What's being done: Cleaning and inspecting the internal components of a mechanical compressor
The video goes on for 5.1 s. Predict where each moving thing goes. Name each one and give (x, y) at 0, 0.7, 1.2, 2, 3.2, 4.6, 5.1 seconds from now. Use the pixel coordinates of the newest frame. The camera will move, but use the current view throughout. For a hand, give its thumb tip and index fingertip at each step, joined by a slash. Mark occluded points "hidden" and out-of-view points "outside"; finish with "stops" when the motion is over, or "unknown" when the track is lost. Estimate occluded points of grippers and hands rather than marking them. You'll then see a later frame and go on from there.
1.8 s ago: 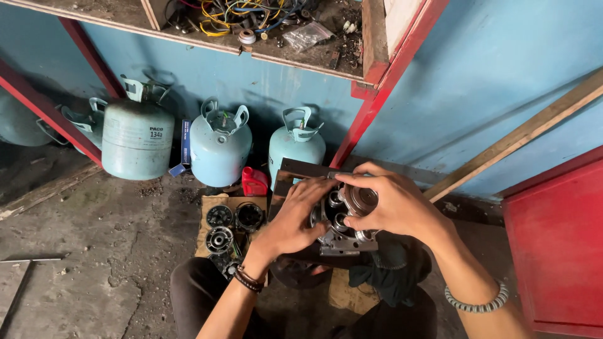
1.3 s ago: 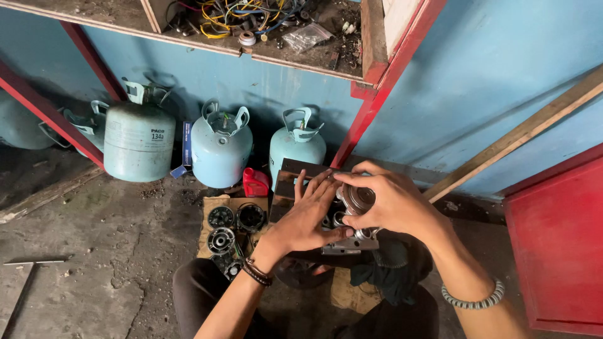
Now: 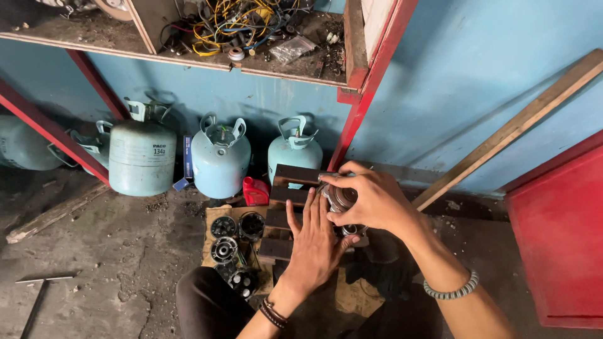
left hand: (359, 235)/(325, 199) (360, 237)/(323, 214) (354, 237)/(340, 228) (342, 240)/(343, 232) (351, 245)/(351, 232) (322, 200)/(328, 185) (318, 203)/(327, 191)

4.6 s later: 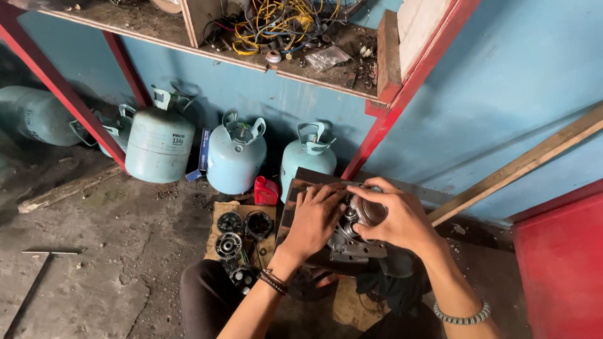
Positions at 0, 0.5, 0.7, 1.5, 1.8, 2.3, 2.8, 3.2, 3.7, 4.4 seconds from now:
silver compressor cylinder housing: (352, 231) (353, 229) (353, 229) (353, 227) (353, 226) (354, 221) (354, 219) (355, 218) (363, 223) (359, 225)
left hand: (344, 207)/(351, 193) (340, 210)/(349, 199) (340, 221)/(351, 209) (337, 207)/(347, 207) (335, 210)/(345, 208) (324, 204)/(338, 197) (321, 208)/(335, 202) (324, 219)/(339, 202) (341, 223)/(343, 204) (343, 225)/(346, 203)
right hand: (354, 234)/(350, 189) (353, 233)/(349, 189) (353, 233)/(349, 188) (352, 231)/(350, 187) (353, 232)/(353, 190) (348, 235)/(349, 191) (356, 228)/(348, 205) (350, 225)/(364, 202) (377, 243)/(382, 211) (371, 239)/(385, 217)

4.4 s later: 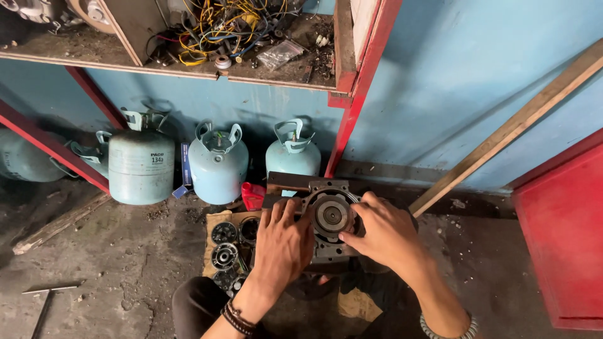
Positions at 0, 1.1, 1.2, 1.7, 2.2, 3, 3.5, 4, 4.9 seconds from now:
dark cloth rag: (379, 281) (379, 281) (379, 281) (379, 281) (379, 281) (379, 281) (379, 281) (379, 281) (378, 259)
left hand: (311, 228)/(312, 205) (296, 247)/(301, 205) (304, 254)/(303, 210) (331, 261)/(302, 206) (330, 256)/(304, 205) (326, 253)/(305, 205) (321, 255)/(302, 203) (321, 219)/(307, 199) (301, 212)/(302, 205)
right hand: (345, 236)/(358, 211) (320, 230)/(352, 208) (319, 232)/(351, 207) (317, 237)/(348, 208) (318, 235)/(346, 205) (324, 234)/(348, 203) (356, 204)/(363, 184) (352, 213)/(354, 194) (374, 235)/(387, 215)

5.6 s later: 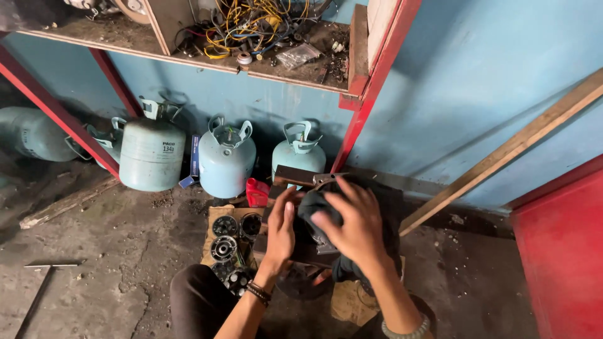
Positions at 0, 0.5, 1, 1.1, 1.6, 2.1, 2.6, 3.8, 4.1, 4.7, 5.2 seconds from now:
silver compressor cylinder housing: (324, 217) (333, 208) (332, 211) (332, 211) (332, 211) (332, 211) (333, 209) (327, 216) (331, 216) (309, 218) (318, 211)
round metal rotor and piston assembly: (334, 204) (333, 204) (333, 203) (333, 203) (333, 203) (333, 203) (331, 205) (335, 207) (352, 210) hidden hidden
dark cloth rag: (332, 217) (377, 230) (373, 244) (373, 246) (375, 237) (372, 260) (336, 273) stops
left hand: (292, 203)/(297, 188) (319, 227)/(301, 195) (311, 250)/(311, 235) (316, 254)/(315, 260) (379, 261)/(386, 247) (360, 291)/(350, 271) (305, 217)/(297, 197) (283, 193)/(294, 182) (300, 197)/(304, 192) (280, 219)/(304, 219) (320, 227)/(291, 205)
right hand: (326, 210)/(332, 195) (404, 215)/(399, 208) (402, 221)/(389, 227) (409, 221)/(392, 231) (400, 238)/(397, 226) (394, 218)/(395, 205) (359, 199)/(378, 182) (317, 223)/(341, 174) (333, 225)/(358, 178) (319, 228)/(333, 197) (346, 218)/(340, 200)

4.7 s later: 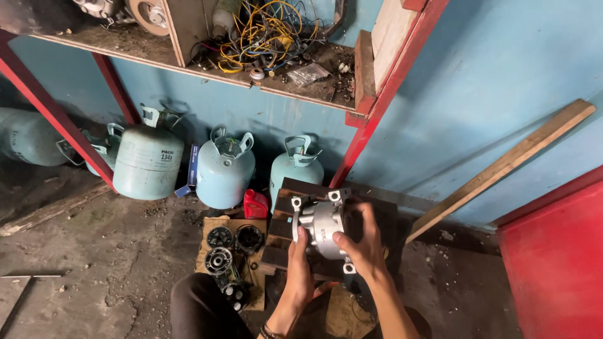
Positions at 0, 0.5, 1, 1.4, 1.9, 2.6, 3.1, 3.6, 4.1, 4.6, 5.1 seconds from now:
silver compressor cylinder housing: (325, 229) (330, 223) (336, 228) (336, 228) (339, 227) (359, 246) (364, 245) (338, 237) (334, 239) stops
left hand: (296, 229)/(316, 230) (334, 238)/(303, 216) (355, 257)/(321, 214) (358, 260)/(310, 209) (354, 257)/(313, 206) (378, 265)/(337, 214) (360, 229)/(342, 195) (324, 219)/(311, 207) (311, 231)/(312, 208) stops
right hand: (336, 239)/(346, 209) (355, 231)/(348, 212) (373, 226)/(360, 223) (373, 225)/(357, 216) (374, 222)/(359, 216) (368, 222)/(354, 219) (376, 219)/(360, 218) (376, 218)/(358, 219) (365, 213)/(352, 223) (360, 215)/(349, 222) (366, 235)/(356, 210)

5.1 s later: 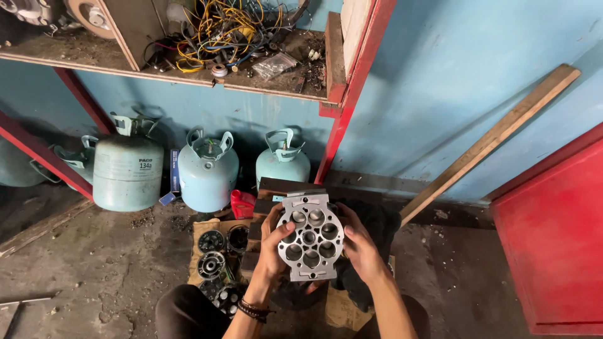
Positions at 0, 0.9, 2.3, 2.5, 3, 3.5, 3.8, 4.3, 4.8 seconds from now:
silver compressor cylinder housing: (310, 237) (319, 238) (332, 222) (333, 226) (328, 232) (331, 231) stops
left hand: (289, 229)/(293, 204) (296, 226)/(295, 205) (307, 237)/(295, 214) (288, 216)/(273, 183) (320, 217)/(320, 200) (317, 216)/(320, 202) (315, 215)/(316, 201) (326, 220)/(323, 204) (336, 228)/(340, 194)
right hand: (347, 232)/(338, 206) (344, 244)/(349, 196) (358, 242)/(365, 204) (358, 244)/(364, 203) (351, 243)/(360, 199) stops

